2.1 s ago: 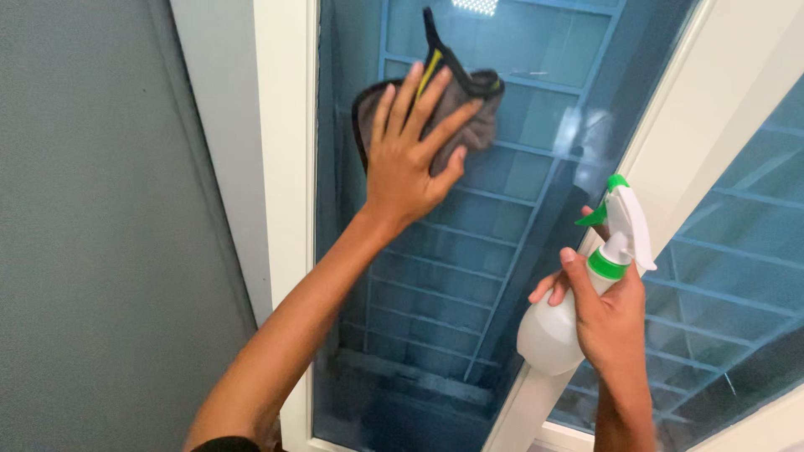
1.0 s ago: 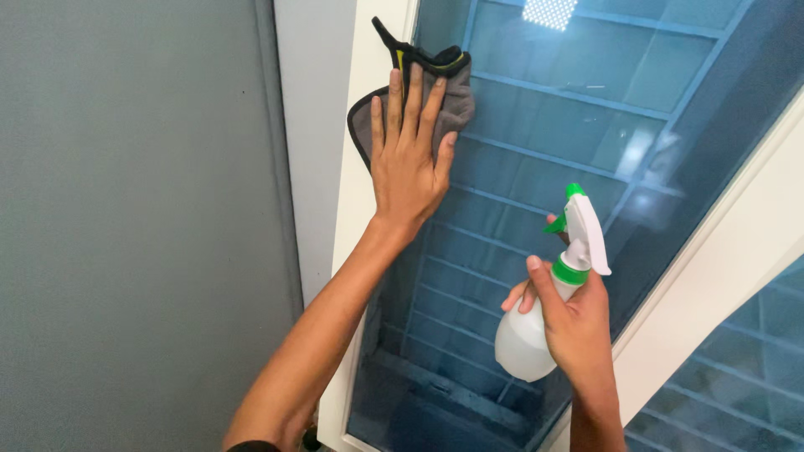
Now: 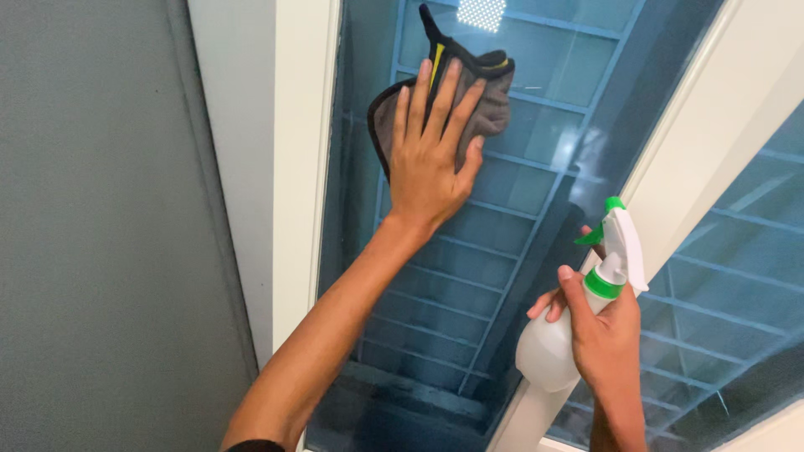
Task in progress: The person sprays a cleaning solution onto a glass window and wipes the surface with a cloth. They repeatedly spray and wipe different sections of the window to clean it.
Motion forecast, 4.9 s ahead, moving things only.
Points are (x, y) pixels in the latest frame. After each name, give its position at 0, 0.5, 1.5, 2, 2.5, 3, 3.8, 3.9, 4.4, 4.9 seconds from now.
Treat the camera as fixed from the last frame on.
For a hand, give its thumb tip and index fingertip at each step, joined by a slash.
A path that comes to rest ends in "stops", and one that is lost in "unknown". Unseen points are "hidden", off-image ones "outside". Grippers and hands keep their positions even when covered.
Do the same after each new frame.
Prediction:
gray cleaning cloth with black trim: (442, 108) (476, 116) (557, 172) (545, 237) (534, 221) (427, 99) (348, 166) (349, 158) (526, 150) (568, 137)
white spray bottle with green nozzle: (580, 309) (608, 311) (657, 322) (651, 324) (614, 317) (570, 308) (492, 292) (505, 290) (584, 318) (605, 323)
left hand: (476, 139)/(479, 82) (504, 149)/(519, 95) (567, 210)/(606, 166) (556, 273)/(592, 241) (543, 257)/(582, 226) (461, 127)/(466, 75) (385, 192)/(375, 146) (387, 178)/(376, 132) (550, 184)/(569, 132) (584, 171)/(617, 122)
right hand: (565, 270)/(580, 232) (594, 271)/(608, 233) (646, 280)/(662, 244) (638, 282)/(656, 245) (598, 276)/(614, 239) (555, 269)/(567, 232) (470, 259)/(483, 219) (485, 256)/(497, 218) (565, 279)/(586, 232) (589, 283)/(609, 243)

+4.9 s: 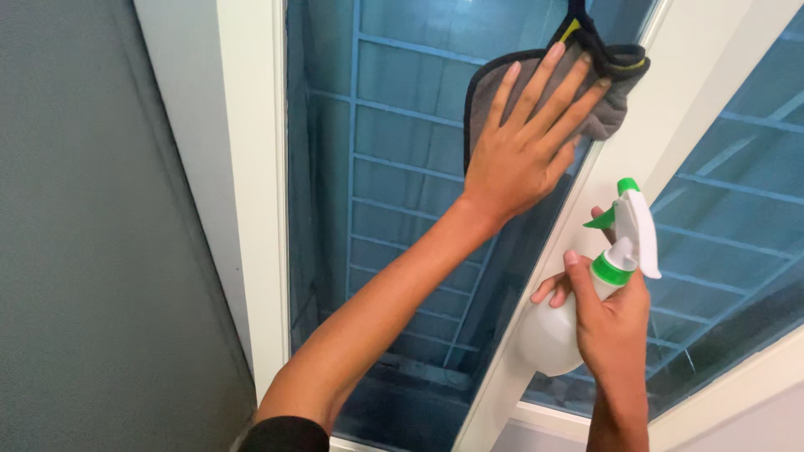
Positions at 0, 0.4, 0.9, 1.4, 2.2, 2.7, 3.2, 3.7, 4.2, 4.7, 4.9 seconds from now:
gray cleaning cloth with black trim: (553, 100) (556, 124) (431, 61) (328, 108) (347, 117) (398, 130) (511, 182) (504, 111) (556, 119) (421, 64) (351, 66)
white spray bottle with green nozzle: (588, 293) (591, 296) (561, 281) (479, 261) (547, 295) (569, 301) (594, 316) (590, 317) (600, 322) (553, 298) (525, 292)
left hand: (569, 137)/(603, 82) (566, 164)/(605, 114) (471, 99)/(475, 33) (371, 137)/(350, 80) (393, 133)/(371, 81) (433, 165)/(439, 117) (524, 229)/(567, 189) (532, 157)/(557, 97) (572, 160)/(610, 109) (461, 105)/(467, 38) (400, 97)/(389, 34)
right hand: (572, 252)/(593, 211) (573, 256)/(593, 213) (545, 245)/(567, 201) (457, 227)/(471, 187) (531, 257)/(544, 221) (553, 266)/(569, 227) (575, 281)/(588, 244) (576, 280)/(587, 247) (587, 285)/(603, 250) (538, 266)/(552, 229) (508, 260)/(522, 223)

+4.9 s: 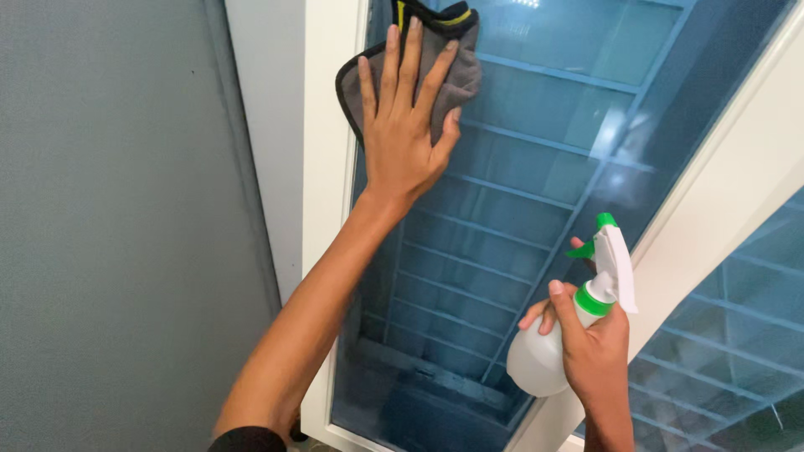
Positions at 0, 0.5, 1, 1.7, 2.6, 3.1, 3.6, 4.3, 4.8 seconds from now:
gray cleaning cloth with black trim: (410, 75) (374, 112) (371, 147) (616, 131) (461, 105) (388, 145) (397, 86) (384, 127) (377, 140)
white spray bottle with green nozzle: (573, 319) (535, 310) (539, 312) (639, 356) (564, 316) (539, 307) (577, 318) (560, 316) (548, 316)
left hand: (456, 108)/(451, 45) (417, 138)/(405, 83) (413, 170)/(399, 119) (650, 179)/(679, 117) (496, 143)/(509, 86) (422, 170)/(423, 120) (438, 113)/(433, 52) (420, 154)/(416, 101) (414, 166)/(408, 114)
right hand: (556, 283)/(574, 245) (519, 277)/(536, 239) (521, 276)/(539, 237) (623, 313)/(646, 275) (550, 278)/(569, 238) (524, 269)/(542, 230) (563, 278)/(581, 239) (542, 278)/(563, 239) (530, 278)/(549, 237)

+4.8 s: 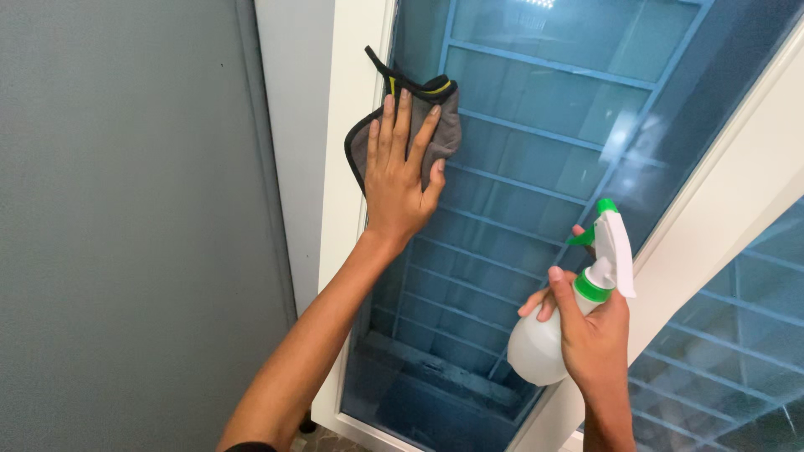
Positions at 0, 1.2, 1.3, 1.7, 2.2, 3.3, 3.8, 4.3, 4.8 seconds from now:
gray cleaning cloth with black trim: (404, 133) (621, 176) (622, 169) (637, 147) (460, 77) (501, 166) (442, 166) (565, 257) (507, 286)
white spray bottle with green nozzle: (572, 306) (660, 333) (657, 334) (647, 335) (606, 321) (618, 331) (621, 338) (646, 364) (580, 374)
left hand: (439, 159)/(436, 108) (630, 225)/(681, 177) (633, 216)/(685, 169) (648, 197)/(701, 144) (501, 110)/(507, 50) (520, 205)/(548, 162) (481, 181)/(469, 134) (568, 288)/(608, 261) (498, 264)/(513, 252)
right hand: (554, 268)/(572, 230) (645, 294)/(672, 253) (641, 294)/(669, 253) (634, 295)/(657, 257) (592, 282)/(612, 247) (605, 291)/(625, 253) (609, 298)/(628, 263) (639, 331)/(653, 292) (561, 350)/(588, 291)

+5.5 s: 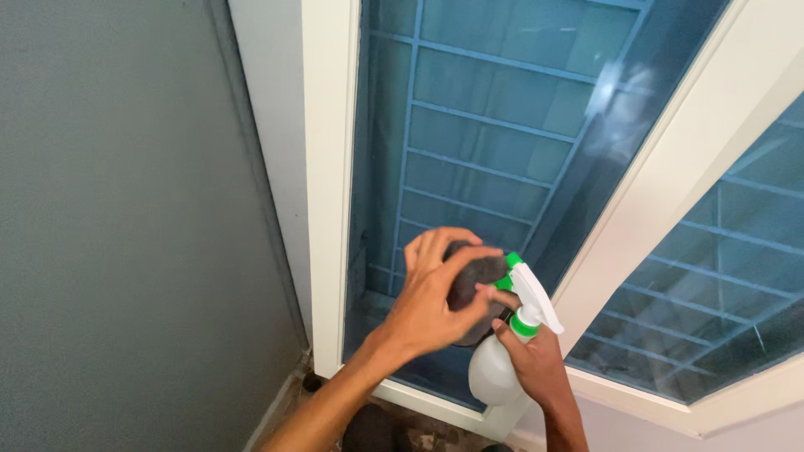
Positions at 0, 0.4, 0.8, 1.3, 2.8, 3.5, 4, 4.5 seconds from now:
gray cleaning cloth with black trim: (475, 286) (470, 258) (517, 278) (630, 284) (540, 198) (491, 237) (567, 185) (498, 55)
white spray bottle with green nozzle: (513, 342) (485, 311) (444, 296) (463, 297) (361, 259) (358, 265) (347, 270) (299, 252)
left hand: (487, 295)/(495, 255) (506, 299)/(485, 239) (463, 252)/(469, 226) (497, 249)/(500, 237) (345, 211)/(356, 202) (347, 215)/(359, 205) (333, 218)/(348, 209) (281, 200)/(298, 188)
right hand: (495, 321)/(488, 296) (477, 284)/(492, 239) (517, 279)/(544, 244) (682, 296)/(674, 269) (478, 216)/(490, 166) (447, 265)/(441, 222) (500, 193)/(528, 136) (423, 91)/(433, 10)

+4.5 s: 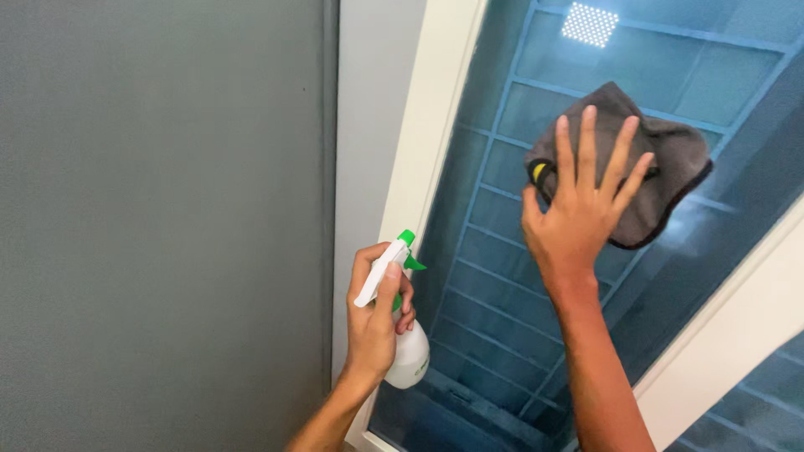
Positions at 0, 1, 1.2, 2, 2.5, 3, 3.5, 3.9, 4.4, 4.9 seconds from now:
gray cleaning cloth with black trim: (616, 166) (478, 178) (473, 204) (700, 212) (557, 125) (558, 157) (704, 218) (591, 153) (488, 212) (666, 268)
white spray bottle with green nozzle: (397, 315) (363, 298) (373, 302) (431, 314) (390, 305) (405, 315) (458, 323) (423, 313) (425, 314) (461, 331)
left hand: (393, 265)/(402, 253) (353, 253)/(362, 244) (365, 258)/(372, 248) (428, 268)/(434, 257) (380, 262)/(386, 251) (399, 270)/(405, 257) (454, 278)/(466, 258) (437, 275)/(433, 249) (432, 278)/(436, 259) (475, 294)/(479, 273)
right hand: (531, 183)/(559, 120) (424, 214)/(439, 151) (426, 238)/(438, 176) (608, 217)/(664, 164) (481, 147)/(504, 84) (494, 180)/(506, 124) (618, 215)/(657, 170) (511, 167)/(532, 112) (447, 254)/(438, 200) (586, 274)/(611, 228)

